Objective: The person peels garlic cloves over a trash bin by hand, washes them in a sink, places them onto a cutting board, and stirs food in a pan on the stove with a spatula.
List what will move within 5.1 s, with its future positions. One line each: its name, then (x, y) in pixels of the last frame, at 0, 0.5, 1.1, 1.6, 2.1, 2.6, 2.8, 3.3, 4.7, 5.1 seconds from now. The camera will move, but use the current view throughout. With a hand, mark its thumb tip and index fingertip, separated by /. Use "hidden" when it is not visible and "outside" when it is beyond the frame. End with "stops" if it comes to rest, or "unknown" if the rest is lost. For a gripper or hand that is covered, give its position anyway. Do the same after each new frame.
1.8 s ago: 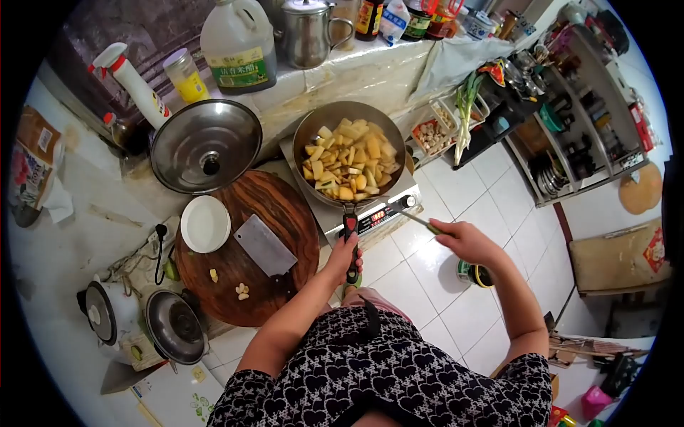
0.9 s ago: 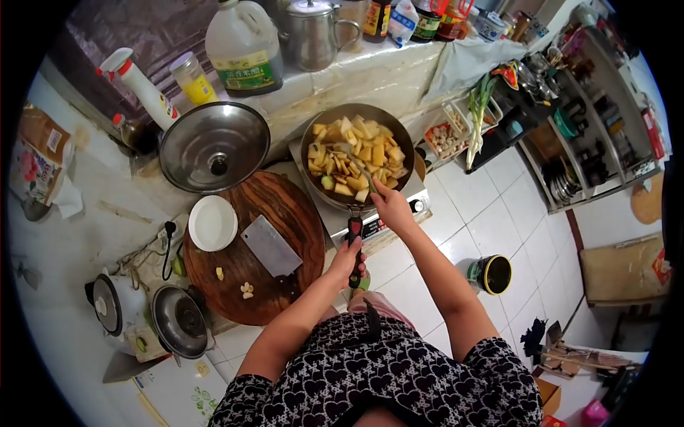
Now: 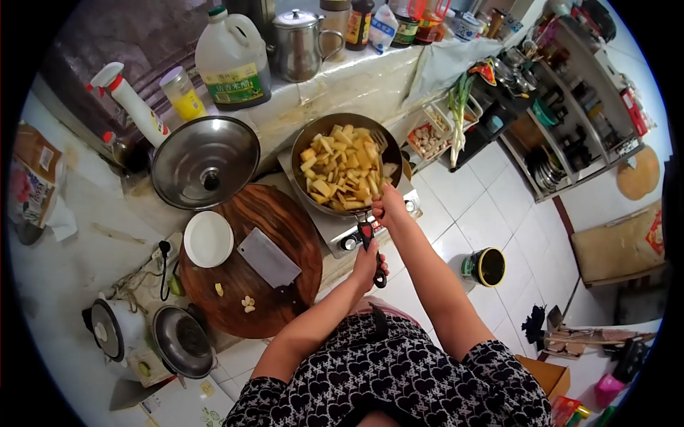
slotted metal spatula with green handle: (381, 169) (360, 174) (387, 189) (363, 177) (335, 195) (384, 209) (377, 219) (384, 190) (350, 165) (369, 203)
right hand: (383, 184)/(383, 180) (370, 207)/(373, 189) (376, 205)/(386, 201) (363, 181)/(364, 171) (354, 233)/(349, 205) (408, 239)/(402, 218) (402, 244)/(394, 227) (408, 211)/(402, 197) (373, 180)/(365, 169) (403, 233)/(394, 214)

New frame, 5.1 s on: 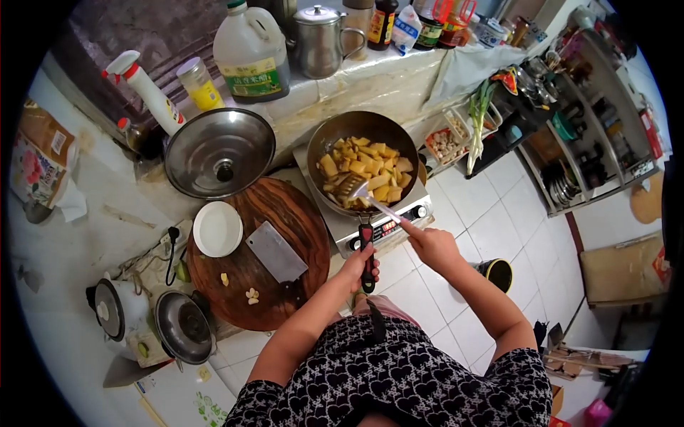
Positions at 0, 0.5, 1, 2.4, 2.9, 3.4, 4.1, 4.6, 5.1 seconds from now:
slotted metal spatula with green handle: (381, 206) (395, 210) (399, 199) (375, 152) (410, 209) (407, 201) (419, 218) (417, 201) (384, 199)
right hand: (412, 240)/(405, 220) (418, 235)/(414, 223) (425, 222)/(420, 210) (392, 174)/(385, 161) (424, 246)/(427, 230) (415, 232)/(417, 220) (443, 246)/(439, 233) (436, 228)/(433, 219) (407, 228)/(404, 216)

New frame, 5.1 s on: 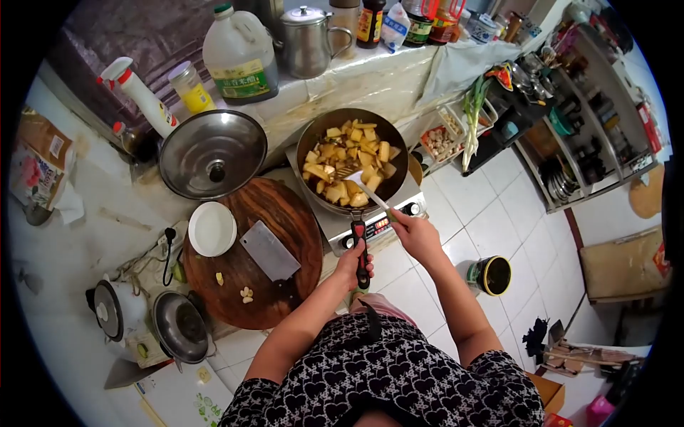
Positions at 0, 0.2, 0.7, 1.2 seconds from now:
slotted metal spatula with green handle: (373, 196) (371, 196) (366, 200) (384, 169)
right hand: (397, 225)/(393, 212) (395, 225)/(393, 211) (385, 230)/(383, 215) (394, 196)/(397, 184)

